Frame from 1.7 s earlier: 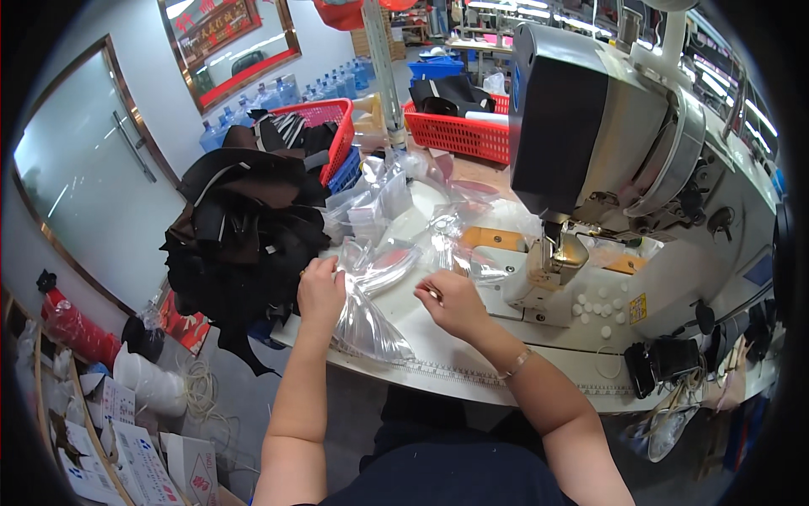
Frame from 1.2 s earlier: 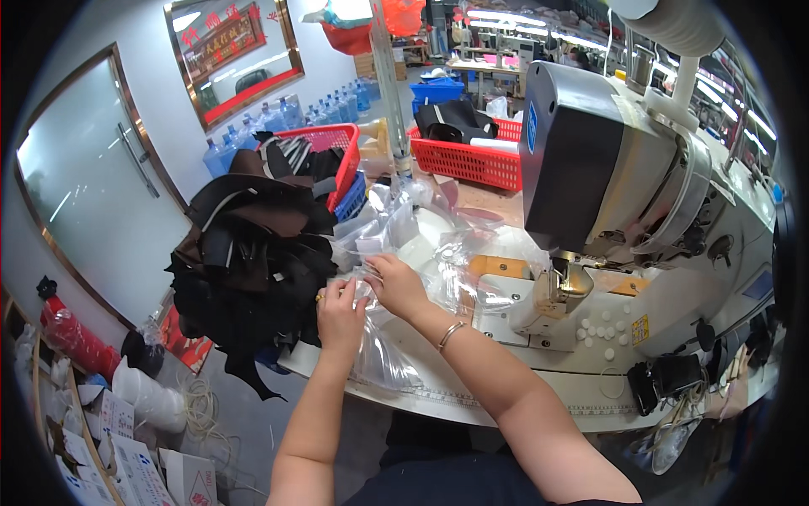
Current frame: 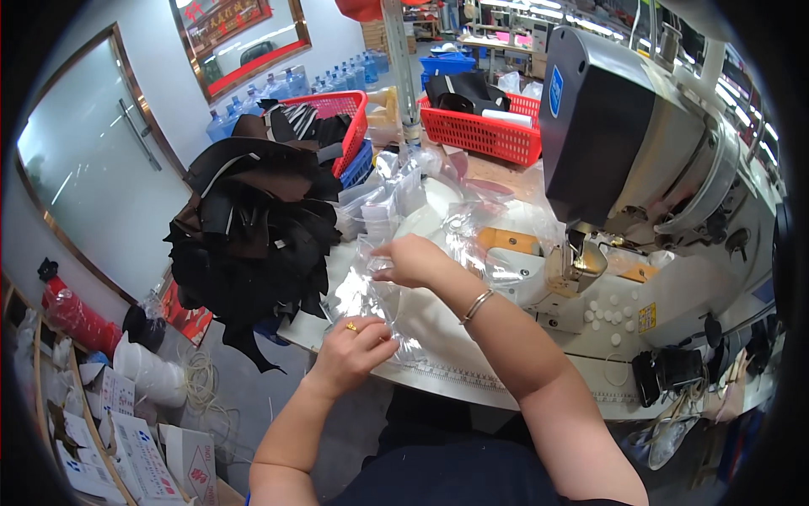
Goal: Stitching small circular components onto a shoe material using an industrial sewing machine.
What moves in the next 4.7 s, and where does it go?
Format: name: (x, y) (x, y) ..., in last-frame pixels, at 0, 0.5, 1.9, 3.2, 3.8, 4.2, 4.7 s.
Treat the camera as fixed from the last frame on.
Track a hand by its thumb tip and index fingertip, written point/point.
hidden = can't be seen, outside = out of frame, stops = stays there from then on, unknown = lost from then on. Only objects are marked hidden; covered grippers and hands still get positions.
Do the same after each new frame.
metal thread snips: (380, 262) (441, 284) (546, 366) (532, 373) (532, 369) (590, 358) (547, 370)
clear plastic shoe piece: (364, 307) (375, 372) (509, 361) (510, 362) (508, 361) (503, 353) (511, 364)
left hand: (384, 348)/(390, 343) (373, 348)/(371, 331) (517, 368)/(517, 366) (511, 369)/(507, 368) (509, 366)/(507, 365) (505, 363)/(505, 359) (511, 366)/(513, 359)
right hand: (375, 278)/(379, 259) (429, 290)/(434, 287) (527, 364)/(524, 359) (517, 372)/(516, 366) (515, 369)/(514, 362) (582, 352)/(587, 342) (544, 367)/(554, 354)

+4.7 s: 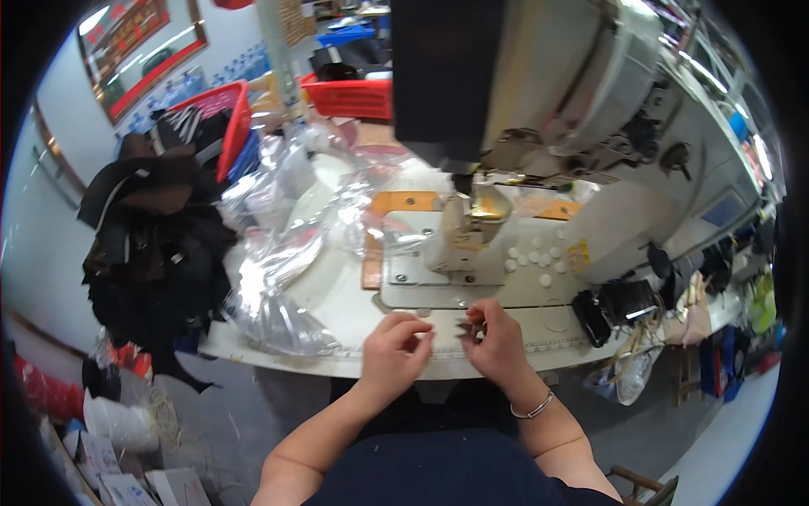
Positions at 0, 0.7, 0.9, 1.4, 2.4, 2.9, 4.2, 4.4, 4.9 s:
metal thread snips: (471, 331) (514, 267) (527, 258) (547, 261) (512, 298) (448, 333) stops
clear plastic shoe piece: (427, 333) (401, 338) (407, 339) (420, 326) (412, 346) (413, 343) (410, 346) (411, 348) (416, 349)
small white round disc: hidden hidden hidden hidden (494, 311) (410, 342) stops
left hand: (429, 335)/(429, 328) (383, 334)/(353, 289) (395, 333)/(394, 305) (415, 334)/(414, 297) (389, 340)/(393, 318) (405, 346)/(398, 330) (403, 343)/(397, 334) (402, 343)/(399, 334) (402, 345)/(404, 337)
right hand: (468, 328)/(475, 313) (525, 270)/(523, 267) (528, 263)/(526, 260) (544, 260)/(548, 255) (488, 299)/(488, 296) (419, 343)/(420, 341) (419, 349)/(415, 326) stops

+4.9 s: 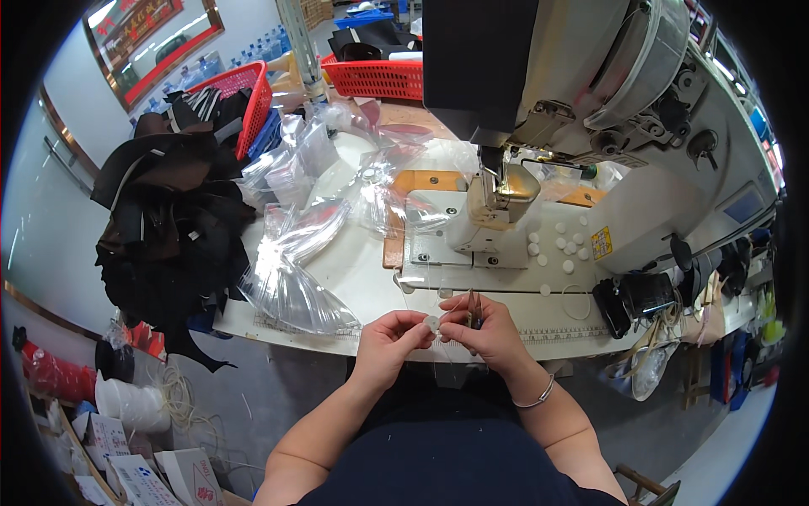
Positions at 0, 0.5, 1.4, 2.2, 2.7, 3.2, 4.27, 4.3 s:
metal thread snips: (475, 315) (483, 312) (536, 246) (550, 229) (549, 224) hidden (542, 248) (541, 247)
clear plastic shoe piece: (439, 330) (444, 330) (477, 223) (495, 207) stops
small white round disc: (432, 324) (440, 323) (471, 232) (488, 195) (488, 192) (492, 193) stops
left hand: (425, 325)/(427, 317) (431, 324)/(432, 321) (459, 230)/(456, 232) (482, 187)/(483, 176) (484, 182)/(487, 175) (475, 186)/(480, 189) stops
right hand: (444, 327)/(445, 307) (452, 321)/(456, 307) (542, 219)/(540, 206) (556, 215)/(554, 198) (556, 211)/(552, 195) (555, 187)/(549, 185) (534, 226)/(533, 205) (536, 224)/(533, 203)

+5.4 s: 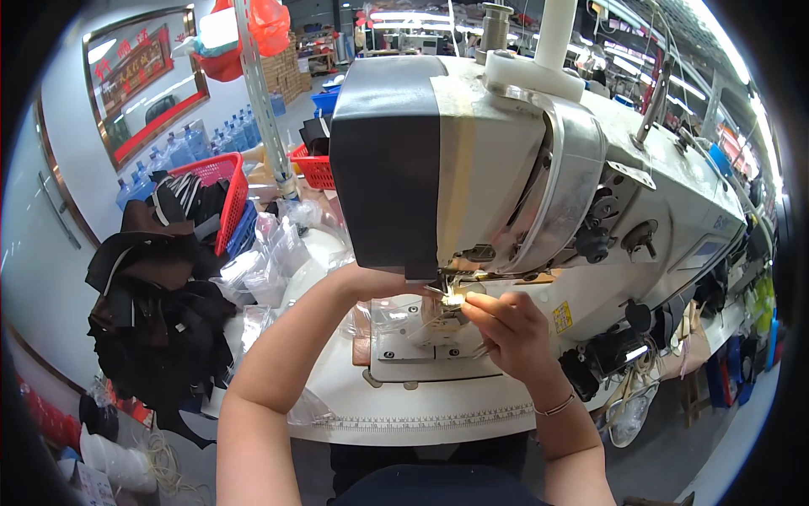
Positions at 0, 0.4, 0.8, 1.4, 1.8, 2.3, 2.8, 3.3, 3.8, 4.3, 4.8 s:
metal thread snips: (484, 349) (477, 338) (480, 310) (469, 363) (480, 355) (500, 331) (507, 312) (474, 356) (483, 332) (489, 314) (492, 336)
left hand: (449, 303)/(456, 278) (433, 297)/(449, 261) (426, 292)/(433, 293) (429, 293)/(430, 299) (431, 294)/(428, 304) (404, 273)/(394, 252) (421, 288)/(424, 277) (418, 290)/(417, 290) (417, 303)/(412, 302) (427, 283)/(428, 286) (423, 293)/(420, 294)
right hand: (483, 324)/(473, 310) (482, 317)/(470, 305) (483, 291)/(466, 285) (470, 339)/(460, 332) (477, 335)/(471, 325) (497, 305)/(486, 305) (500, 297)/(483, 294) (475, 338)/(465, 319) (485, 312)/(473, 296) (493, 297)/(471, 291) (470, 334)/(472, 339)

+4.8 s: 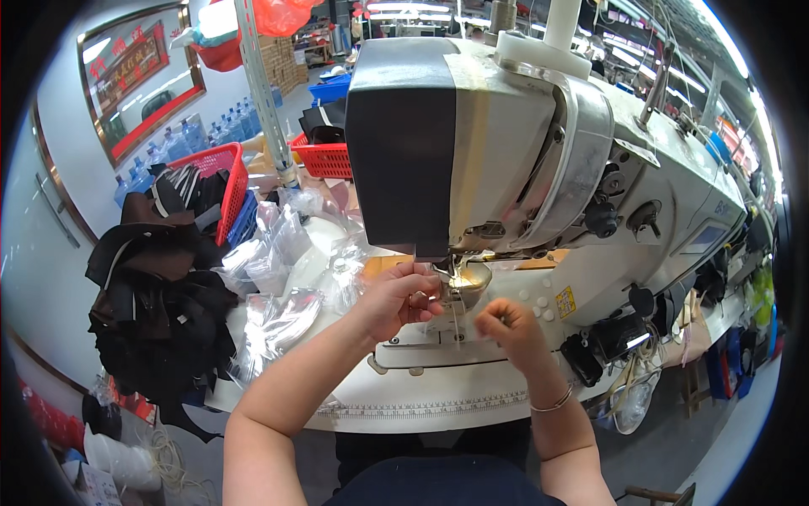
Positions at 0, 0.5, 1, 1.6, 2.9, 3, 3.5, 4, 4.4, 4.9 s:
metal thread snips: (501, 321) (528, 288) (544, 266) (417, 349) (394, 390) (393, 388) (396, 386) (407, 385) (404, 392) (444, 368)
clear plastic shoe piece: (451, 302) (452, 298) (452, 296) (354, 313) (368, 394) (363, 387) (368, 388) (385, 396) (381, 406) (370, 398)
small white round disc: (453, 282) (454, 282) (452, 281) (343, 307) (376, 395) (378, 393) (382, 391) (384, 391) (389, 394) (370, 388)
left hand: (431, 278)/(429, 279) (436, 280)/(427, 286) (437, 277)/(435, 276) (337, 316)/(334, 304) (365, 413)/(374, 411) (368, 412)/(376, 411) (370, 411)/(375, 412) (368, 406)/(370, 410) (369, 399)/(371, 406) (360, 396)/(368, 395)
right hand: (478, 319)/(480, 324) (508, 284)/(512, 293) (533, 268)/(539, 260) (420, 355)/(419, 331) (407, 401)/(405, 383) (407, 397)/(404, 381) (410, 395)/(409, 380) (415, 394)/(413, 378) (418, 401)/(412, 382) (435, 367)/(432, 357)

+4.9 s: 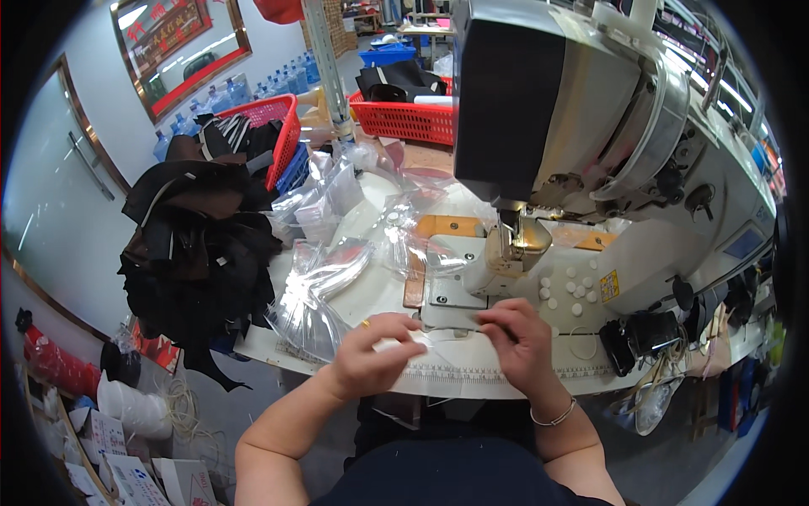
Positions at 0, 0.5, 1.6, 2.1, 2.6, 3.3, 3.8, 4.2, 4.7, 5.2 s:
metal thread snips: (497, 330) (526, 344) (566, 340) (550, 331) (556, 338) (552, 295) (546, 309) (565, 318) (517, 341) (512, 366)
clear plastic shoe piece: (418, 353) (402, 204) hidden hidden hidden hidden hidden hidden hidden hidden
clear plastic shoe piece: hidden hidden (309, 275) (379, 423) (451, 368) (448, 369) (457, 371) (458, 374) (478, 360) (471, 367)
small white round disc: hidden hidden hidden hidden hidden hidden hidden (538, 326) (489, 347) hidden
left hand: (407, 350)/(419, 348) (392, 218)/(384, 208) (304, 287)/(293, 273) (339, 390)/(343, 386) (436, 360)/(443, 335) (431, 361)/(437, 342) (439, 364)/(446, 346) (455, 358)/(443, 312) (483, 357)/(484, 353) (482, 352)/(482, 355)
right hand: (487, 328)/(487, 317) (523, 348)/(522, 339) (554, 329)/(556, 329) (543, 335)/(549, 327) (558, 341)/(558, 332) (553, 301)/(557, 296) (556, 306)/(558, 302) (540, 326)/(543, 324) (495, 346)/(496, 340) (489, 363)/(488, 350)

